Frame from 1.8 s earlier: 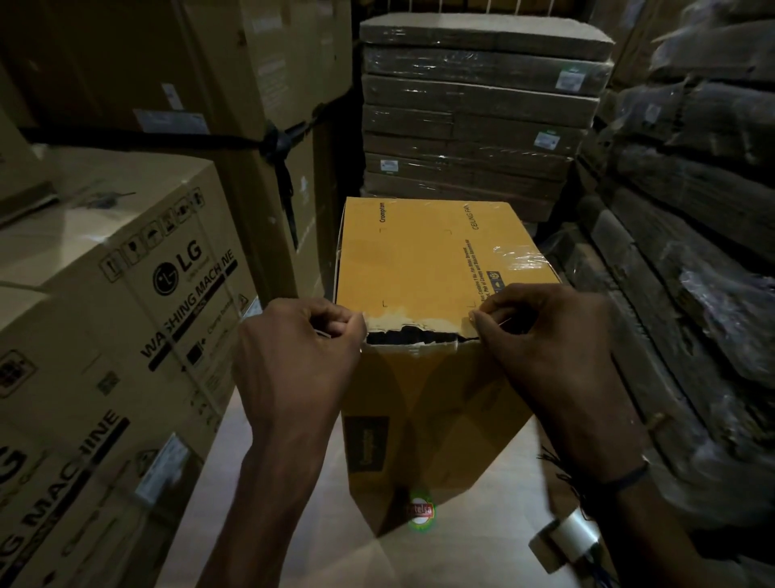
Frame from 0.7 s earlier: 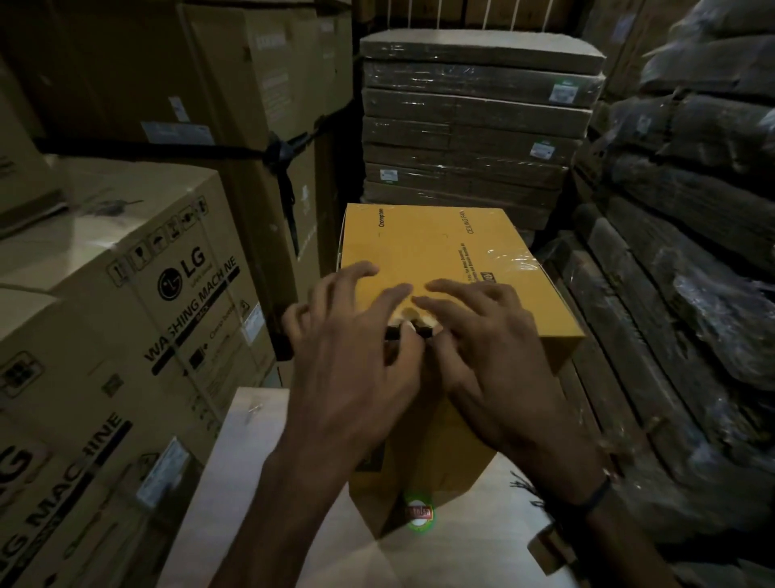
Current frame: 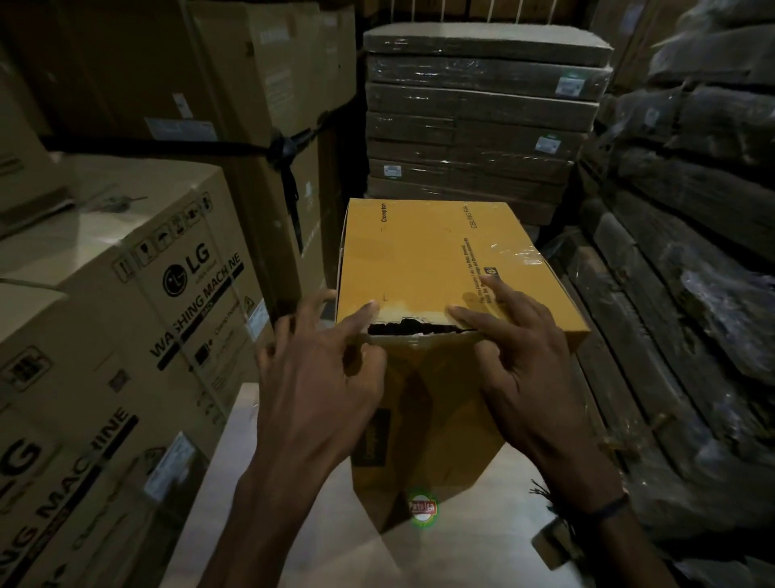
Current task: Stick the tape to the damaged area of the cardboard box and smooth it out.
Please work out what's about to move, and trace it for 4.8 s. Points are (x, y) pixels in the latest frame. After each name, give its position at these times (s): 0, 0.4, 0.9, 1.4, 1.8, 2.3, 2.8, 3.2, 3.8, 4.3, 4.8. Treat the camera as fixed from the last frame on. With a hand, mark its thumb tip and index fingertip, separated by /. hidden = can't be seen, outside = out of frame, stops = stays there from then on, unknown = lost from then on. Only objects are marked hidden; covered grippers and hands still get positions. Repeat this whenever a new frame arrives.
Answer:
left hand: (373, 342)/(381, 299) (378, 344)/(361, 288) (379, 340)/(372, 302) (425, 356)/(400, 296) (377, 346)/(354, 299) (420, 365)/(399, 301) (399, 353)/(371, 292) (391, 355)/(366, 300) (334, 312)/(326, 347) (349, 334)/(325, 352) (350, 340)/(322, 343)
right hand: (486, 337)/(453, 304) (493, 337)/(481, 285) (486, 343)/(455, 305) (462, 352)/(440, 308) (501, 344)/(478, 307) (451, 356)/(432, 307) (496, 337)/(496, 288) (498, 345)/(487, 306) (526, 319)/(529, 312) (495, 343)/(521, 319) (494, 344)/(518, 327)

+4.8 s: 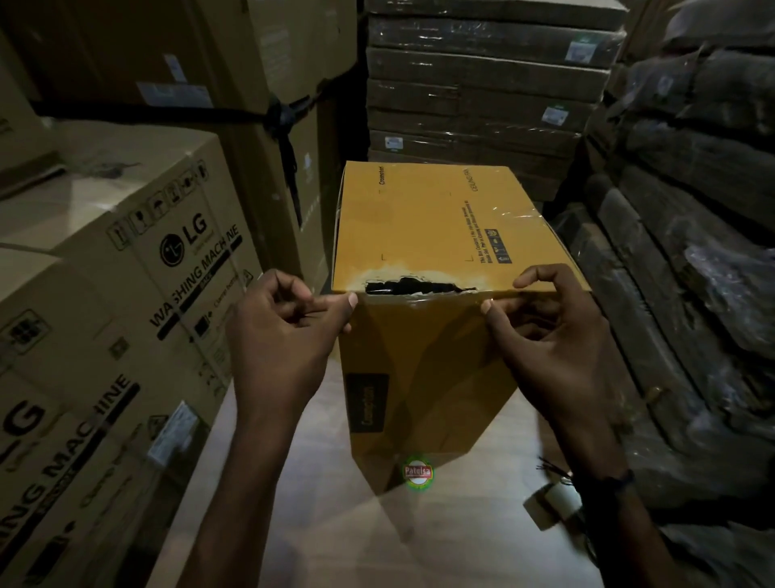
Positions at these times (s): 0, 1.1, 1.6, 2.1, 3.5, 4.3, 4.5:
left hand: (346, 296)/(317, 298) (357, 287)/(331, 268) (341, 295)/(324, 286) (350, 288)/(330, 274) (391, 294)/(346, 252) (409, 290)/(352, 270) (412, 297)/(350, 266)
right hand: (492, 302)/(518, 284) (484, 293)/(497, 268) (493, 313)/(501, 273) (483, 296)/(498, 278) (451, 300)/(495, 279) (434, 303)/(495, 282) (436, 295)/(498, 279)

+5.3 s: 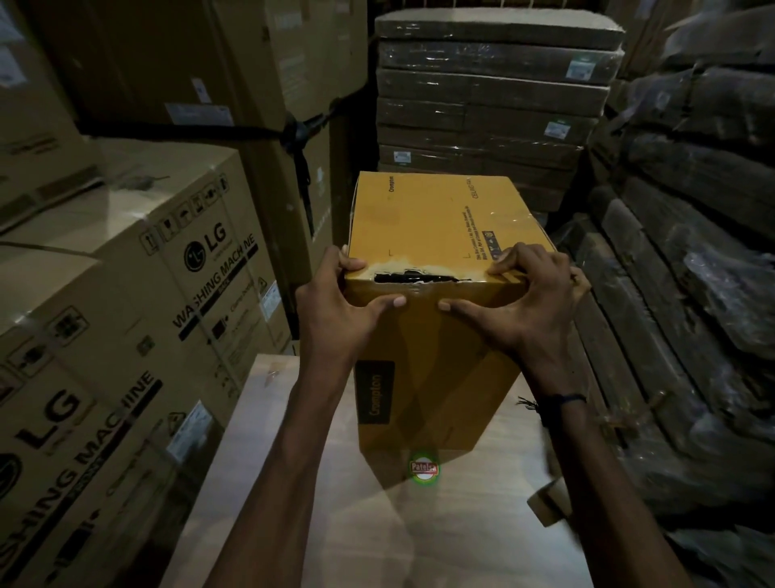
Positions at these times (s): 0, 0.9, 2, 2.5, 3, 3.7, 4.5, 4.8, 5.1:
left hand: (406, 291)/(362, 263) (374, 283)/(361, 270) (408, 242)/(378, 230) (408, 253)/(379, 231) (375, 239)/(381, 231) (372, 248)/(381, 231) (375, 251)/(372, 227) (368, 258)/(370, 229) (357, 258)/(370, 235)
right hand: (442, 295)/(493, 274) (479, 292)/(496, 268) (455, 247)/(481, 260) (438, 250)/(470, 258) (475, 244)/(487, 242) (477, 253)/(498, 237) (477, 256)/(504, 249) (484, 260)/(497, 256) (499, 257)/(499, 250)

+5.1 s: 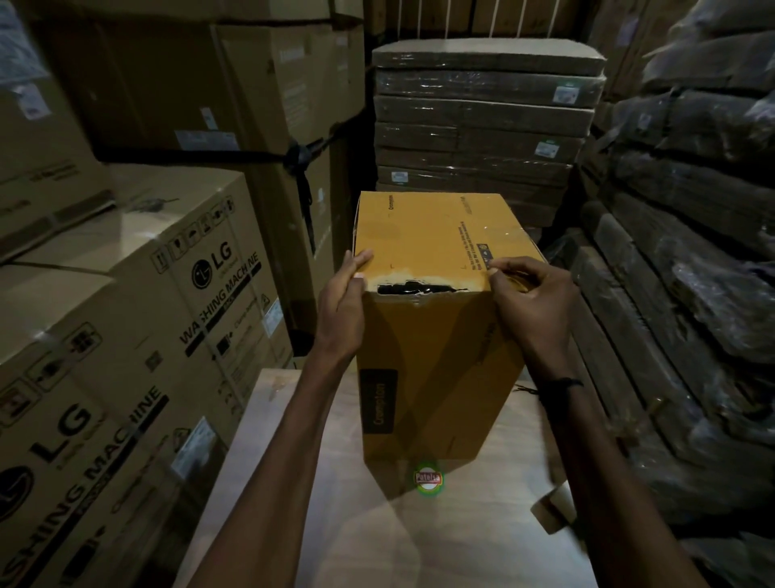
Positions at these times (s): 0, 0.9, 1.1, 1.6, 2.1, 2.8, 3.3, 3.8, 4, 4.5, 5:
left hand: (362, 270)/(373, 249) (384, 265)/(376, 259) (375, 259)/(372, 258) (397, 257)/(367, 254) (419, 258)/(368, 254) (410, 265)/(368, 253) (389, 255)/(372, 254) (380, 259)/(372, 258) (367, 259)/(372, 256) (389, 293)/(375, 255) (419, 293)/(370, 249)
right hand: (493, 267)/(492, 261) (458, 264)/(483, 262) (458, 260)/(483, 265) (440, 269)/(487, 263) (432, 265)/(482, 259) (435, 263)/(482, 257) (446, 265)/(482, 259) (461, 262)/(481, 258) (478, 257)/(480, 260) (473, 294)/(485, 270) (437, 296)/(482, 268)

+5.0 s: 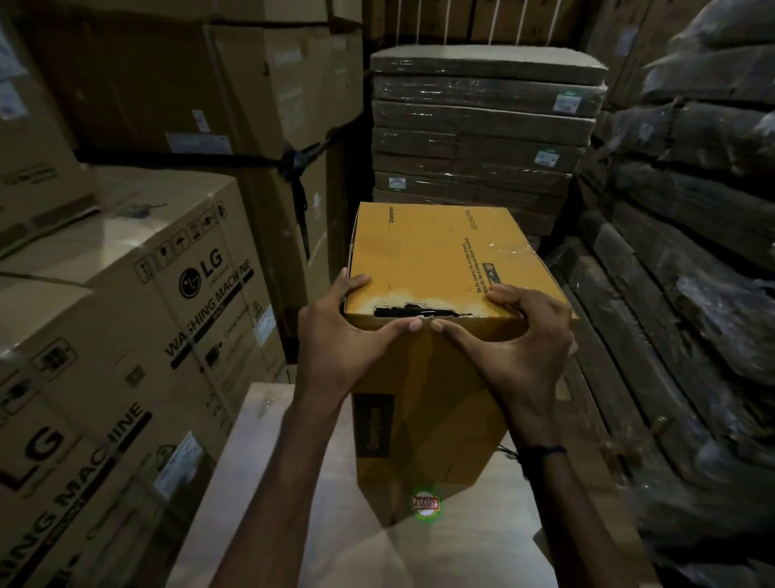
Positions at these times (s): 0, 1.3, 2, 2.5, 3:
left hand: (421, 321)/(368, 268) (380, 334)/(367, 271) (372, 326)/(366, 271) (382, 313)/(367, 269) (368, 319)/(365, 272)
right hand: (440, 323)/(490, 292) (470, 341)/(495, 292) (480, 335)/(495, 294) (482, 323)/(495, 293) (487, 330)/(495, 293)

